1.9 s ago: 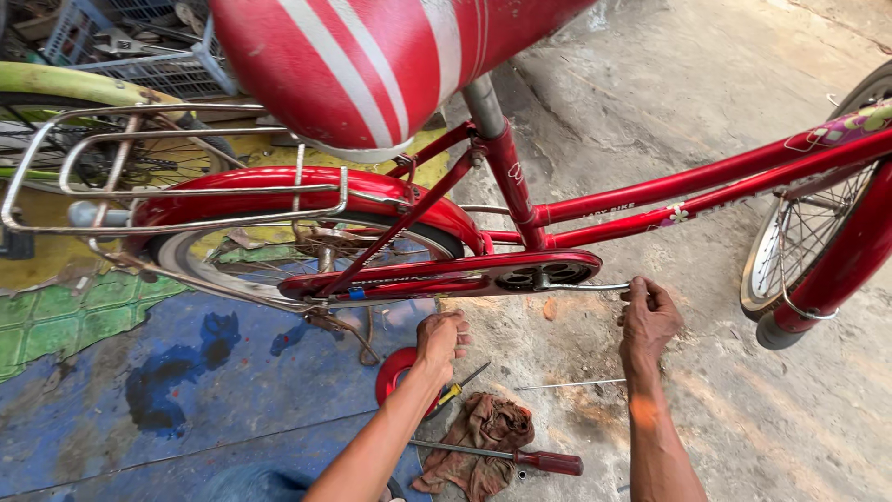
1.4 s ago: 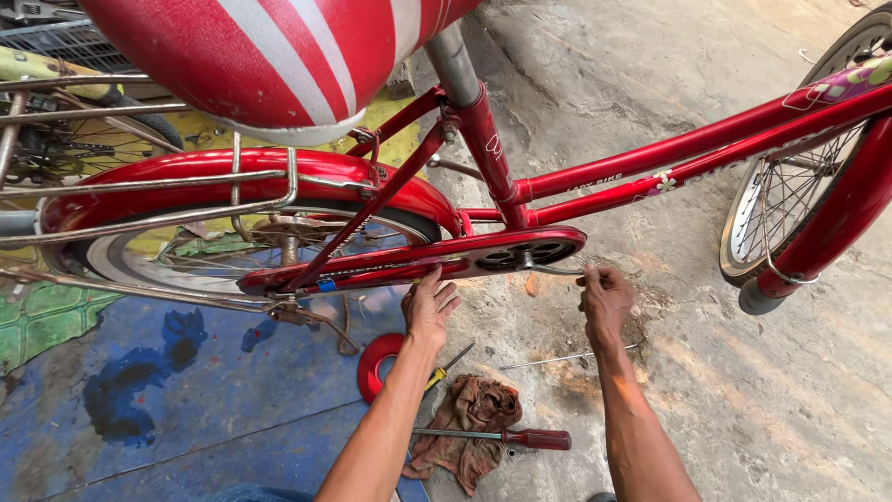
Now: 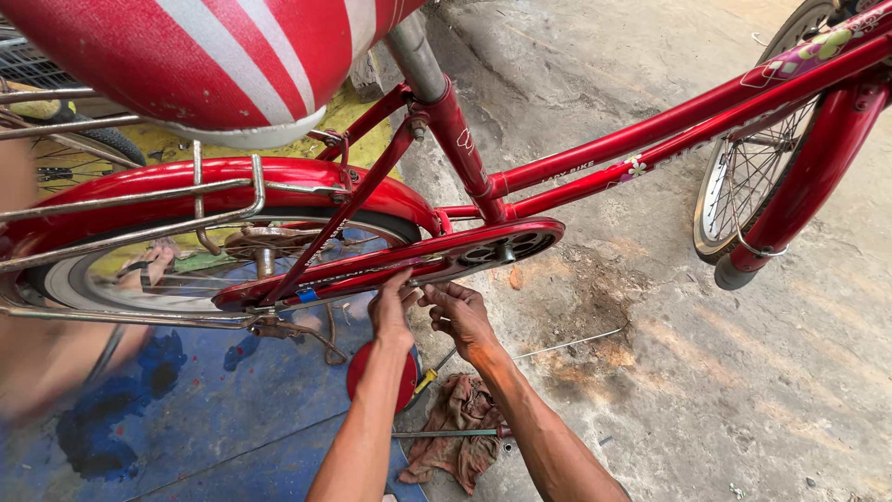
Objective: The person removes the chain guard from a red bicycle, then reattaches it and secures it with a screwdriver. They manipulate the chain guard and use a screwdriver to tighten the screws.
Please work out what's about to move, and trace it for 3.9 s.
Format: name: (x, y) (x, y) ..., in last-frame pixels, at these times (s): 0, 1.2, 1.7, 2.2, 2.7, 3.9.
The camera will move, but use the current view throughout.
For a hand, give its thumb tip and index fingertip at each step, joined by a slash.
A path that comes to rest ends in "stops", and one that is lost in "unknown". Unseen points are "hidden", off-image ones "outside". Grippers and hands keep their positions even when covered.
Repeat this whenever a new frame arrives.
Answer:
silver crank arm: (467, 271) (547, 244) (540, 254) (520, 261) (479, 272) (554, 253)
left hand: (410, 271)/(407, 275) (393, 278)/(399, 276) (396, 272)/(399, 271) (393, 268)/(398, 265) (394, 270)/(396, 270) (383, 301)/(388, 299)
right hand: (429, 288)/(426, 293) (589, 221)/(583, 231) (584, 236)/(579, 252) (534, 257)/(527, 267) (461, 284)/(443, 284) (596, 244)/(584, 241)

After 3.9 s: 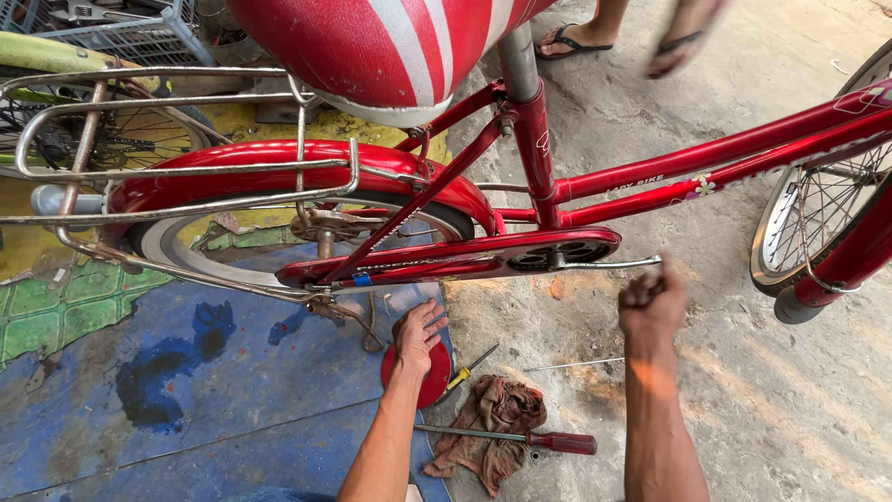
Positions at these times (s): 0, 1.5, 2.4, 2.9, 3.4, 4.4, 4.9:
left hand: (432, 295)/(436, 294) (541, 310)/(527, 297) outside outside outside (465, 309)/(451, 263) (433, 285)/(419, 284)
right hand: (656, 261)/(643, 256) (671, 250)/(676, 251) outside outside outside (483, 312)/(485, 273) (466, 293)/(473, 260)

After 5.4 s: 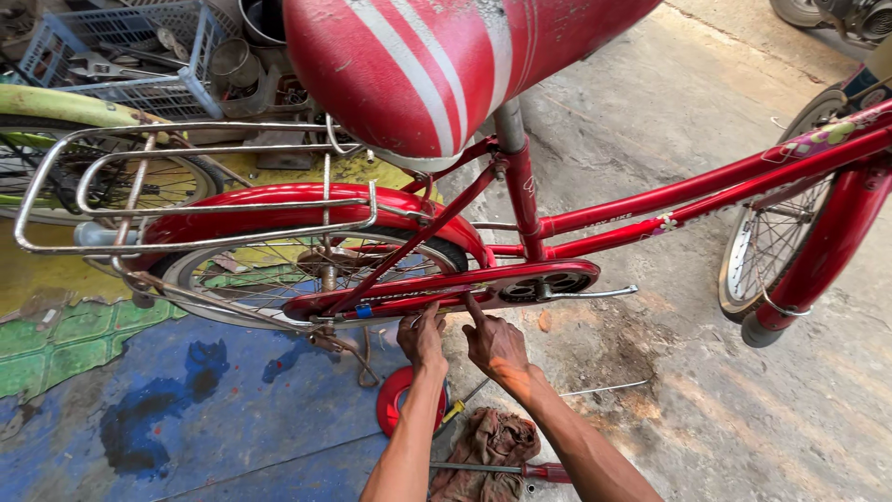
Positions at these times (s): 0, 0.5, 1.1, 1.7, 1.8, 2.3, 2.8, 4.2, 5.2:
red ring-shaped chain guard cover: (408, 402) (408, 402) (408, 403) (425, 406) (435, 400) (482, 387) (512, 405) (519, 371) (646, 312)
left hand: (435, 293)/(419, 297) (418, 315)/(417, 315) (398, 384)/(364, 386) (401, 376)/(395, 383) (410, 371)/(404, 374) (454, 363)/(457, 361) (489, 372)/(493, 377) (503, 359)/(502, 352) (606, 330)/(594, 330)
right hand: (467, 330)/(469, 288) (467, 353)/(469, 314) (449, 404)/(449, 389) (455, 410)/(458, 417) (465, 408)/(466, 414) (512, 394)/(514, 394) (530, 327)/(529, 312) (522, 340)/(516, 325) (671, 311)/(665, 309)

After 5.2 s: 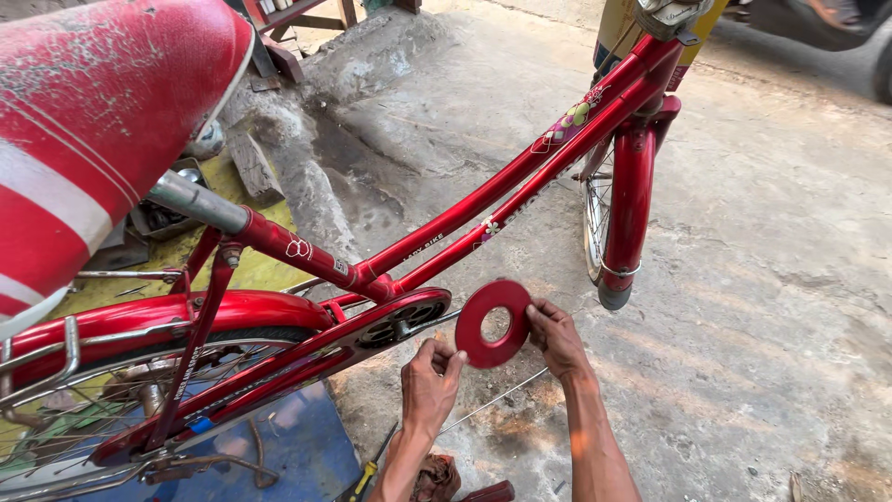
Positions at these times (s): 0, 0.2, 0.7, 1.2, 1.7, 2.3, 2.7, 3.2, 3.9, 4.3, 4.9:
red ring-shaped chain guard cover: (495, 323) (494, 306) (479, 306) (439, 321) (405, 334) (407, 337) (405, 334) (394, 336) (395, 334) stops
left hand: (465, 354)/(457, 356) (471, 351)/(458, 340) (462, 335)/(456, 335) (410, 347)/(406, 343) (371, 361)/(365, 350) (378, 377)/(379, 372) (358, 364)/(355, 356) (346, 365)/(341, 358) (358, 378)/(342, 365) (373, 382)/(356, 364) (388, 383)/(364, 359)
right hand: (530, 307)/(525, 306) (528, 295)/(524, 292) (500, 292)/(497, 292) (463, 314)/(463, 309) (438, 328)/(440, 323) (432, 326)/(439, 318) (428, 332)/(437, 327) (418, 332)/(423, 327) (434, 329)/(434, 324) (436, 330)/(434, 325) (441, 325)/(440, 321)

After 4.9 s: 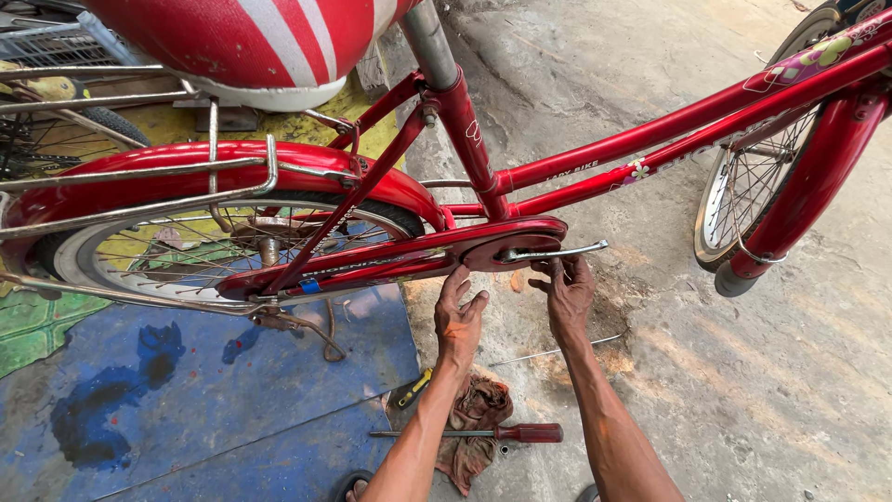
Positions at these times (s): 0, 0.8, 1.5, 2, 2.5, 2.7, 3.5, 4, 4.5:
left hand: (486, 295)/(465, 266) (485, 297)/(466, 263) (477, 300)/(463, 272) (479, 301)/(462, 270) (484, 299)/(461, 265) (487, 297)/(460, 264) (486, 292)/(462, 264) (485, 292)/(464, 266) (547, 325)/(528, 310)
right hand: (554, 254)/(551, 251) (555, 257)/(553, 254) (552, 253)/(549, 251) (553, 252)/(549, 251) (551, 254)/(549, 251) (550, 255)/(550, 250) (541, 265)/(543, 253) stops

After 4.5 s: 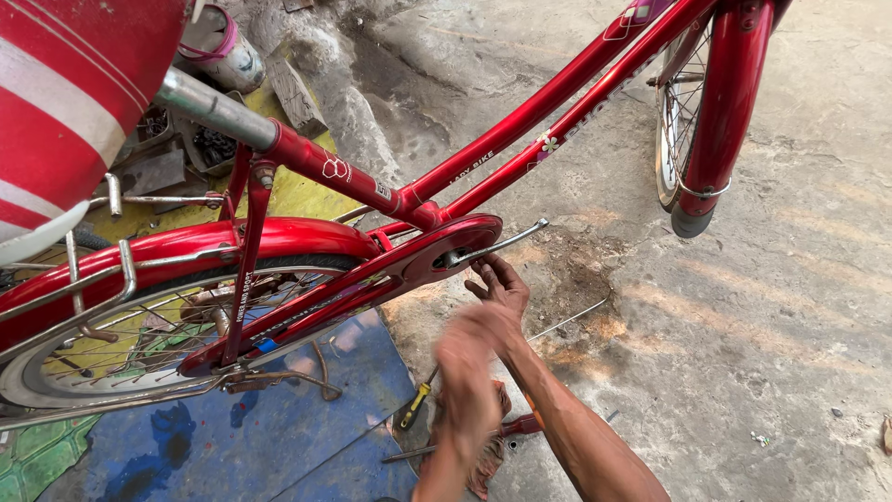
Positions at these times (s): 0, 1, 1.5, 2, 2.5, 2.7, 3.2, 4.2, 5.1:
red ring-shaped chain guard cover: (447, 254) (448, 256) (442, 260) (430, 265) (421, 271) (424, 270) (425, 270) (424, 266) (417, 271)
left hand: (486, 328)/(470, 316) (544, 454)/(545, 457) (420, 310)/(402, 290) (402, 310)/(390, 292) (388, 313)/(379, 297) (388, 310)/(378, 294) (396, 314)/(380, 293) (392, 312)/(383, 292) (384, 306)/(381, 289)
right hand: (484, 263)/(485, 250) (487, 261)/(483, 251) (474, 262)/(476, 252) (448, 268)/(451, 262) (441, 270)/(441, 267) (443, 269)/(445, 264) (447, 276)/(455, 261) (443, 273)/(453, 263) (470, 354)/(468, 339)

